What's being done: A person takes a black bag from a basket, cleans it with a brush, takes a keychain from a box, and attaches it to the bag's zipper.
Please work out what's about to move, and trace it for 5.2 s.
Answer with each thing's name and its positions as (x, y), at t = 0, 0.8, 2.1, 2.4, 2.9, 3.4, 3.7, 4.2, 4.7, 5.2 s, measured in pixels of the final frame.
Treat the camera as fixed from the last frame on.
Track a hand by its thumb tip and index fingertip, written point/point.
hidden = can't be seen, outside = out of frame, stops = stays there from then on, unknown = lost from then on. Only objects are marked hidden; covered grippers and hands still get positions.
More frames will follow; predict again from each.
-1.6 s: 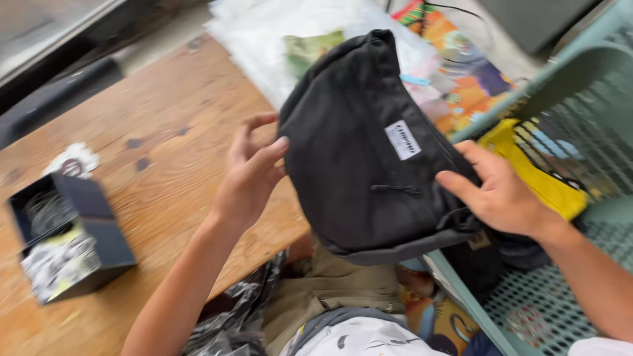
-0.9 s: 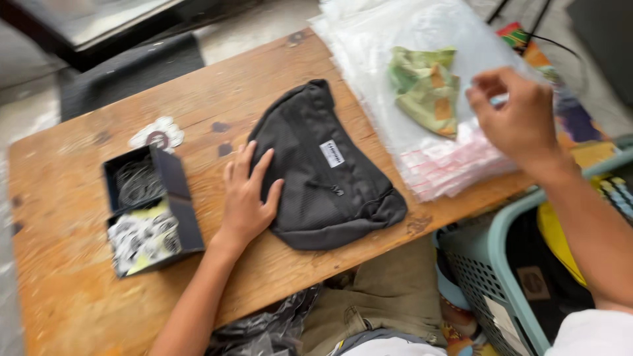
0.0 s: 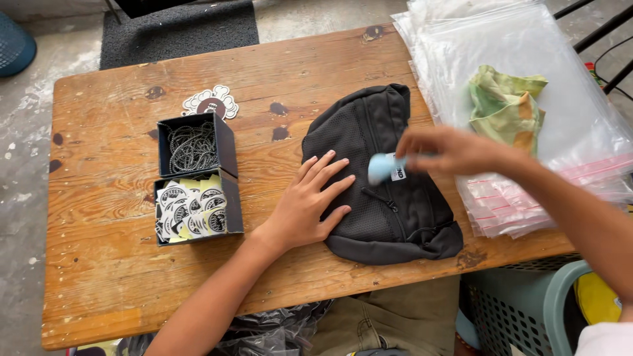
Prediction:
light blue brush: (398, 164) (421, 160) (427, 197) (427, 207) (418, 170) (388, 90) (342, 137) (336, 150) (389, 245) (427, 239)
left hand: (349, 213)/(356, 185) (343, 213)/(366, 203) (342, 213)/(367, 208) (342, 213)/(365, 208) (343, 216)/(364, 211) (345, 214)/(362, 208) (344, 214)/(361, 209) (306, 179)/(299, 144) (338, 198)/(345, 167) (344, 218)/(351, 183)
right hand: (413, 169)/(400, 160) (426, 172)/(422, 171) (434, 214)/(441, 206) (441, 224)/(427, 212) (427, 184)/(408, 169) (389, 102)/(385, 87) (352, 141)/(340, 134) (341, 161)/(334, 149) (399, 247)/(389, 241) (435, 249)/(423, 248)

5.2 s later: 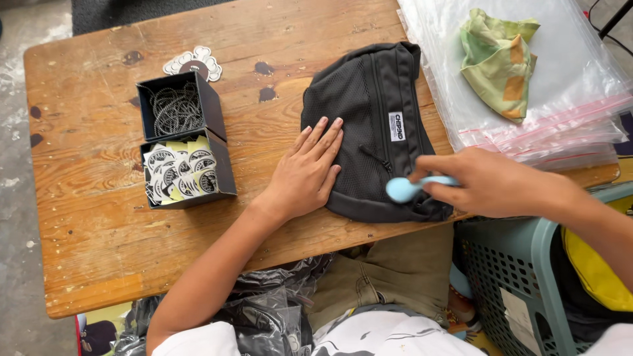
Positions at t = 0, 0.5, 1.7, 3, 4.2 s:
black zippered bag: (375, 138) (375, 138) (375, 138) (326, 94) (355, 99)
light blue brush: (421, 185) (427, 191) (441, 133) (401, 119) (481, 92)
left hand: (339, 173)/(344, 137) (336, 170)/(344, 136) (342, 172)/(352, 136) (329, 176)/(324, 135) (340, 149)/(326, 161)
right hand: (430, 195)/(418, 196) (438, 204)/(423, 197) (447, 149)/(440, 144) (410, 134)/(409, 118) (477, 102)/(495, 110)

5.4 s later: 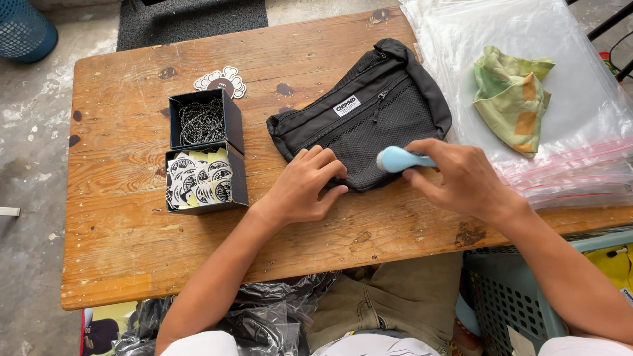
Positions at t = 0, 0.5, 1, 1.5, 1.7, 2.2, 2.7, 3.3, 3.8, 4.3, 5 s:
black zippered bag: (366, 119) (366, 120) (363, 117) (369, 121) (368, 122) (370, 125) (363, 140) (362, 139) (358, 140) (365, 153) (380, 142)
light blue brush: (413, 160) (396, 164) (429, 149) (410, 158) (389, 188) (359, 203) (480, 134) (408, 90) (420, 99) (415, 178) (532, 96)
left hand: (346, 193)/(342, 183) (353, 184)/(348, 186) (351, 181)/(343, 187) (342, 183)/(347, 173) (338, 193)/(347, 171) (343, 186)/(339, 186) (342, 206)/(336, 204) (372, 193)/(378, 171) (370, 192)/(374, 167) (362, 191)/(371, 167) (234, 141)/(325, 145)
right hand: (410, 177)/(410, 152) (394, 182)/(391, 164) (430, 159)/(438, 153) (416, 167)/(412, 156) (392, 197)/(385, 189) (369, 210)/(361, 208) (490, 151)/(485, 133) (414, 109)/(403, 96) (428, 114)/(424, 106) (431, 196)/(428, 185) (470, 129)/(511, 121)

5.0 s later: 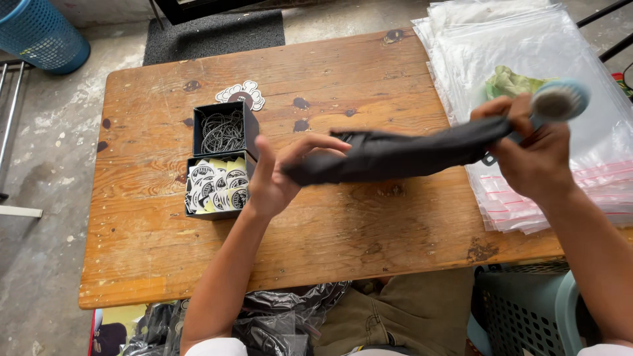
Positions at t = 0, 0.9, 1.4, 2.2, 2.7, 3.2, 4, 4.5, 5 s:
black zippered bag: (396, 155) (379, 172) (378, 170) (382, 175) (382, 175) (382, 175) (384, 175) (381, 177) (391, 174)
light blue brush: (546, 114) (378, 166) (361, 141) (390, 84) (456, 145) (432, 207) (382, 122) (359, 186) (327, 158)
left hand: (259, 149)/(343, 156) (330, 169)/(324, 181) (329, 170)/(324, 178) (346, 195)/(378, 174) (356, 197)/(383, 180) (359, 191)/(383, 175) (336, 171)/(344, 159) (318, 148)/(328, 144) (294, 155)/(309, 150)
right hand: (485, 145)/(526, 138) (384, 171)/(383, 160) (361, 154)/(361, 144) (391, 94)/(394, 88) (458, 159)/(459, 151) (441, 219)/(431, 208) (378, 131)/(383, 121) (355, 213)/(368, 193) (339, 180)/(346, 169)

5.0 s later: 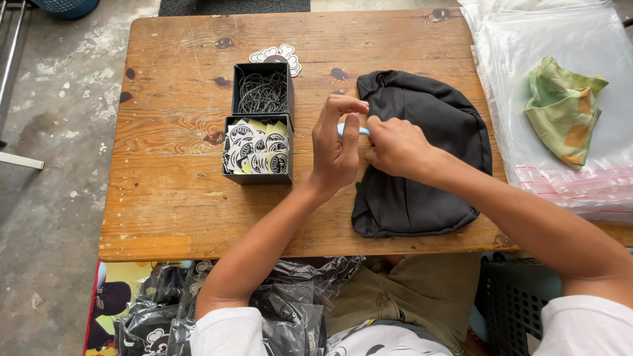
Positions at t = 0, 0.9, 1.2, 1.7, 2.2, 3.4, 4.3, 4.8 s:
black zippered bag: (420, 155) (407, 162) (413, 164) (407, 165) stops
light blue brush: (362, 132) (459, 125) (525, 138) (614, 135) hidden hidden outside outside
skull-and-crossbones keychain tag: (275, 62) (275, 62) (275, 62) (275, 62) (275, 62) (275, 62) (355, 41) (475, 171)
left hand: (350, 119)/(365, 115) (427, 183)/(439, 164) (426, 181)/(441, 172) (423, 157)/(434, 154) (272, 165)/(263, 140) (261, 168)/(260, 138) (288, 168)/(274, 135) (457, 184)/(500, 172)
right hand: (371, 155)/(380, 144) (442, 161)/(457, 149) (519, 152)/(516, 151) (615, 164)/(619, 161) (370, 128)/(373, 126) (279, 17)/(282, 19) (376, 38)/(380, 40) (484, 164)/(483, 173)

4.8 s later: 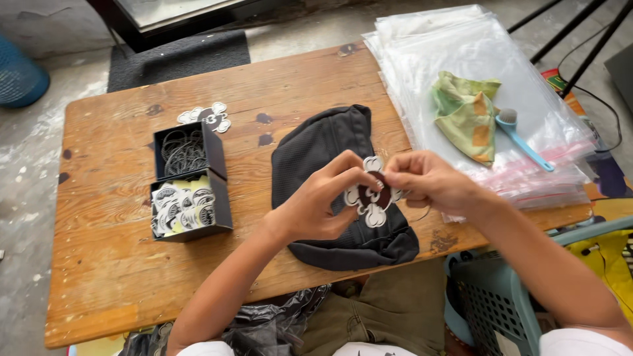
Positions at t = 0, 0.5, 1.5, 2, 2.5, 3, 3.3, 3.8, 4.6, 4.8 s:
skull-and-crossbones keychain tag: (374, 192) (358, 193) (357, 192) (356, 193) (356, 198) (363, 204) stops
small metal ball chain: (419, 212) (399, 195) (379, 197) (375, 198) (374, 195) (387, 217) (391, 215) (392, 217) (370, 198) (374, 192)
left hand: (357, 208)/(383, 192) (359, 188)/(348, 198) (370, 209)/(356, 198) (375, 210)/(356, 197) (380, 213)/(355, 200) (384, 224)/(363, 205) (381, 223)/(363, 207) (387, 222)/(362, 208) (382, 227)/(365, 192) (377, 236)/(370, 179)
right hand: (387, 182)/(390, 190) (416, 189)/(401, 191) (384, 213)/(391, 207) (382, 204)/(381, 185) (381, 197)/(374, 190) (378, 192)/(372, 205) (377, 191)/(372, 206) (379, 194)/(375, 207) (374, 206)/(368, 197) (381, 201)/(379, 199)

